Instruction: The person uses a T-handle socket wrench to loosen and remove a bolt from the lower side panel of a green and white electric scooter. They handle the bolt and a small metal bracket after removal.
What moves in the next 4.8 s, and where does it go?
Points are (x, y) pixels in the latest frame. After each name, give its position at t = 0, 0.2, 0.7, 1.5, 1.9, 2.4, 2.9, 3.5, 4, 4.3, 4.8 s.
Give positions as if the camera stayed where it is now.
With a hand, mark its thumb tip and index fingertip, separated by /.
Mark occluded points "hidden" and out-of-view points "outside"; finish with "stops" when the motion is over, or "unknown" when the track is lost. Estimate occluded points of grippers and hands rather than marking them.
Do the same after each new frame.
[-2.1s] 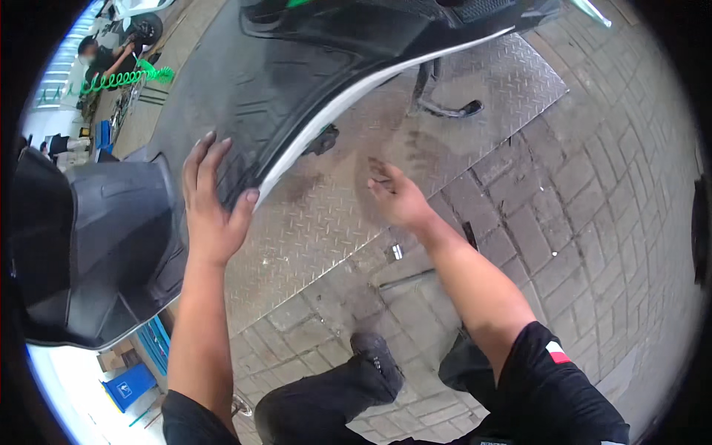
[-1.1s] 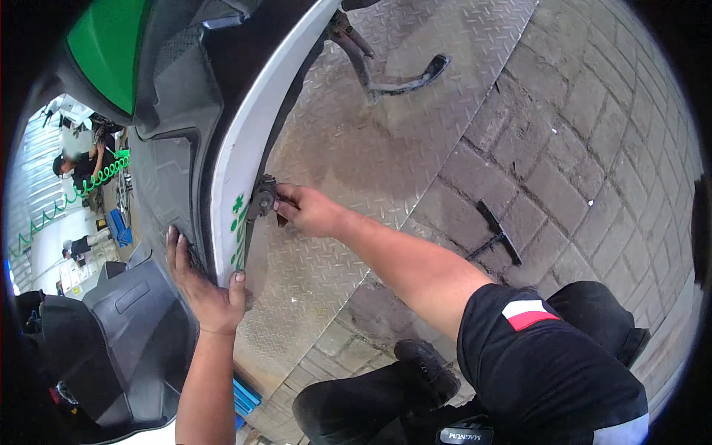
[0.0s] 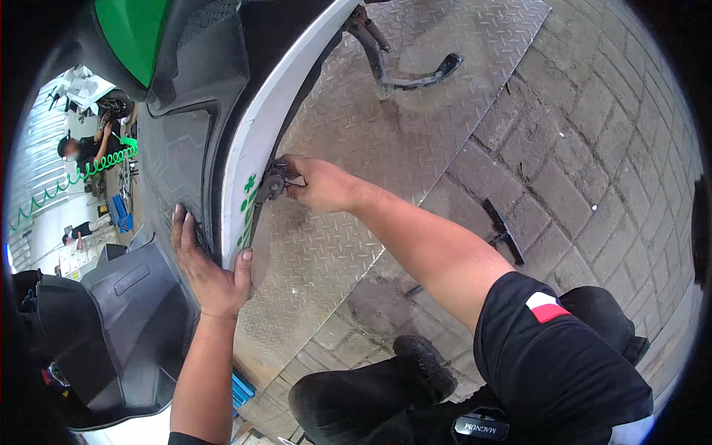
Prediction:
right hand: (290, 190)/(279, 171) (294, 190)/(271, 165) (288, 194)/(266, 169) (282, 206)/(264, 182) (272, 210)/(260, 180) (272, 208)/(263, 176) (291, 197)/(269, 176) (268, 170)/(261, 166) (264, 174)/(260, 174) (270, 182)/(254, 175) (276, 177)/(259, 170)

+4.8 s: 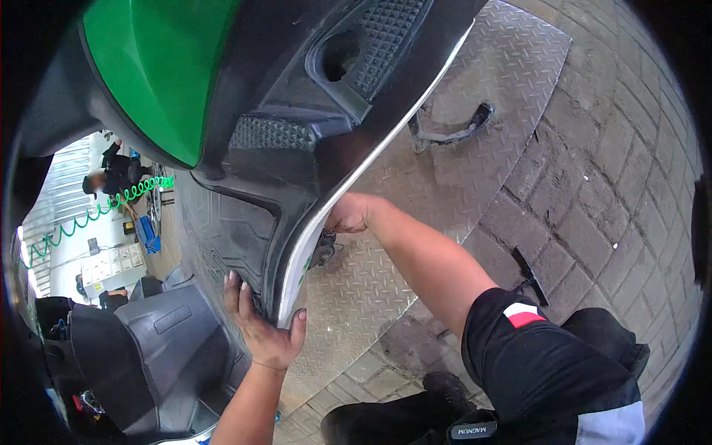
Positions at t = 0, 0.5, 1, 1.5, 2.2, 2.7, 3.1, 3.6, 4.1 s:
left hand: (299, 312)/(244, 282) (298, 308)/(243, 279) (307, 315)/(247, 281) (311, 323)/(245, 284) (308, 320)/(244, 283) (305, 318)/(241, 282) (301, 313)/(239, 281) stops
right hand: (317, 229)/(300, 222) (310, 221)/(307, 216) (318, 230)/(309, 221) (308, 225)/(298, 207) (307, 227)/(301, 229) (328, 249)/(317, 236) (325, 240)/(322, 231) (333, 243)/(327, 229) (316, 225)/(302, 208)

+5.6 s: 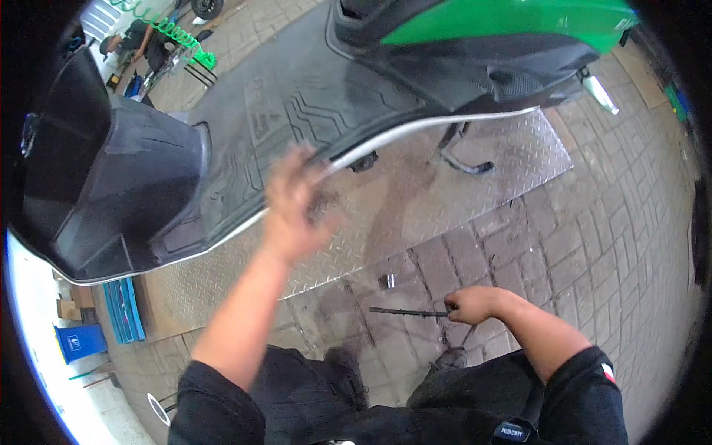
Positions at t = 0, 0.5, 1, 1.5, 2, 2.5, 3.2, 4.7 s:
black T-handle socket wrench: (432, 314) (443, 278) (431, 254) (423, 254) (377, 235) (371, 231) (365, 271) (395, 240)
left hand: (342, 226)/(336, 173) (431, 239)/(417, 231) (438, 216)/(422, 207) (429, 213)/(416, 201) (412, 322)/(432, 226) (424, 198)/(445, 216) (295, 292)/(324, 332) (490, 259)/(507, 241)
right hand: (443, 317)/(449, 311) (472, 339)/(455, 281) (452, 299)/(441, 275) (435, 295)/(427, 273) (429, 287)/(420, 269) (417, 292)/(426, 287) (445, 286)/(451, 282) (375, 303)/(374, 284)

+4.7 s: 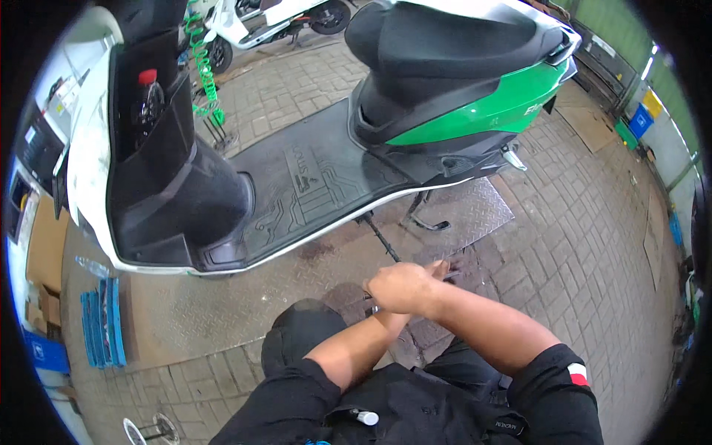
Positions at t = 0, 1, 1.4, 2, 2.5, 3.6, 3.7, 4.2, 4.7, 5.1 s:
black T-handle socket wrench: (392, 255) (388, 256) (381, 264) (382, 261) (394, 258) (385, 255) (380, 250) (377, 256) (382, 260) (387, 266)
left hand: (448, 270)/(458, 261) (384, 284)/(370, 282) (401, 319)/(397, 307) (417, 282)/(417, 269) (375, 309)/(373, 304) (441, 250)/(446, 242) (441, 269)/(438, 253) (378, 299)/(378, 289) (377, 295)/(368, 290) (416, 296)/(415, 302)
right hand: (378, 297)/(376, 288) (465, 256)/(460, 248) (361, 253)/(359, 242) (405, 280)/(417, 268) (421, 260)/(420, 253) (362, 306)/(356, 294) (373, 309)/(372, 284) (391, 274)/(401, 267) (442, 249)/(451, 235) (378, 242)/(378, 235)

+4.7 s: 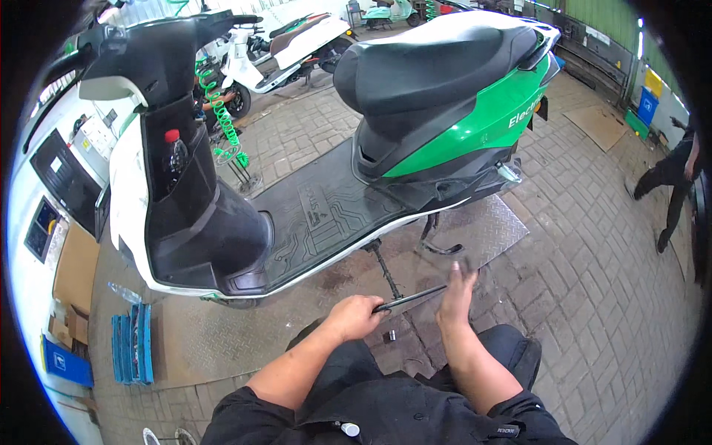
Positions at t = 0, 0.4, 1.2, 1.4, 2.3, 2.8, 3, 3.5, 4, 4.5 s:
black T-handle socket wrench: (390, 281) (396, 286) (386, 276) (389, 272) (385, 286) (390, 286) (389, 272) (393, 261) (381, 273) (388, 281)
left hand: (387, 313)/(380, 309) (428, 314)/(430, 321) (413, 308)/(414, 303) (361, 295)/(369, 292) (465, 303)/(465, 277) (353, 303)/(360, 300) (359, 285)/(364, 274) (359, 256)/(352, 263) (443, 292)/(450, 287) (356, 295)/(365, 292)
right hand: (442, 266)/(451, 252) (381, 264)/(383, 258) (367, 314)/(376, 303) (373, 314)/(377, 303) (363, 327)/(368, 324) (366, 332)/(374, 325) (365, 313)/(368, 301) (450, 247)/(460, 237) (345, 305)/(338, 292) (351, 334)/(349, 311)

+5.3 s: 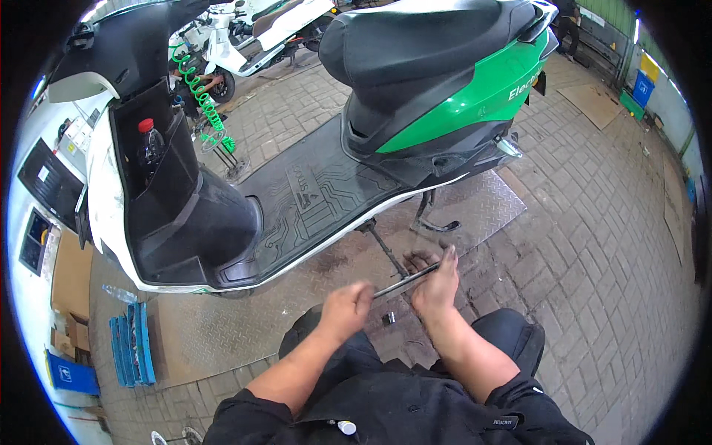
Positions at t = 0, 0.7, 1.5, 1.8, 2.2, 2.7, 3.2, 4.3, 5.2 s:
black T-handle socket wrench: (396, 264) (389, 276) (387, 256) (394, 260) (377, 251) (374, 264) (395, 259) (387, 262) (410, 267)
left hand: (368, 286)/(367, 281) (429, 339)/(436, 323) (362, 300)/(352, 285) (376, 292)/(356, 296) (438, 291)/(439, 288) (418, 271)/(423, 275) (390, 316)/(387, 293) (343, 288)/(345, 280) (392, 300)/(395, 315)
right hand: (447, 248)/(441, 245) (363, 319)/(366, 318) (364, 311)/(368, 286) (436, 265)/(452, 249) (371, 283)/(362, 269) (385, 294)/(389, 266) (417, 251)/(418, 244) (360, 307)/(353, 299) (424, 284)/(427, 280)

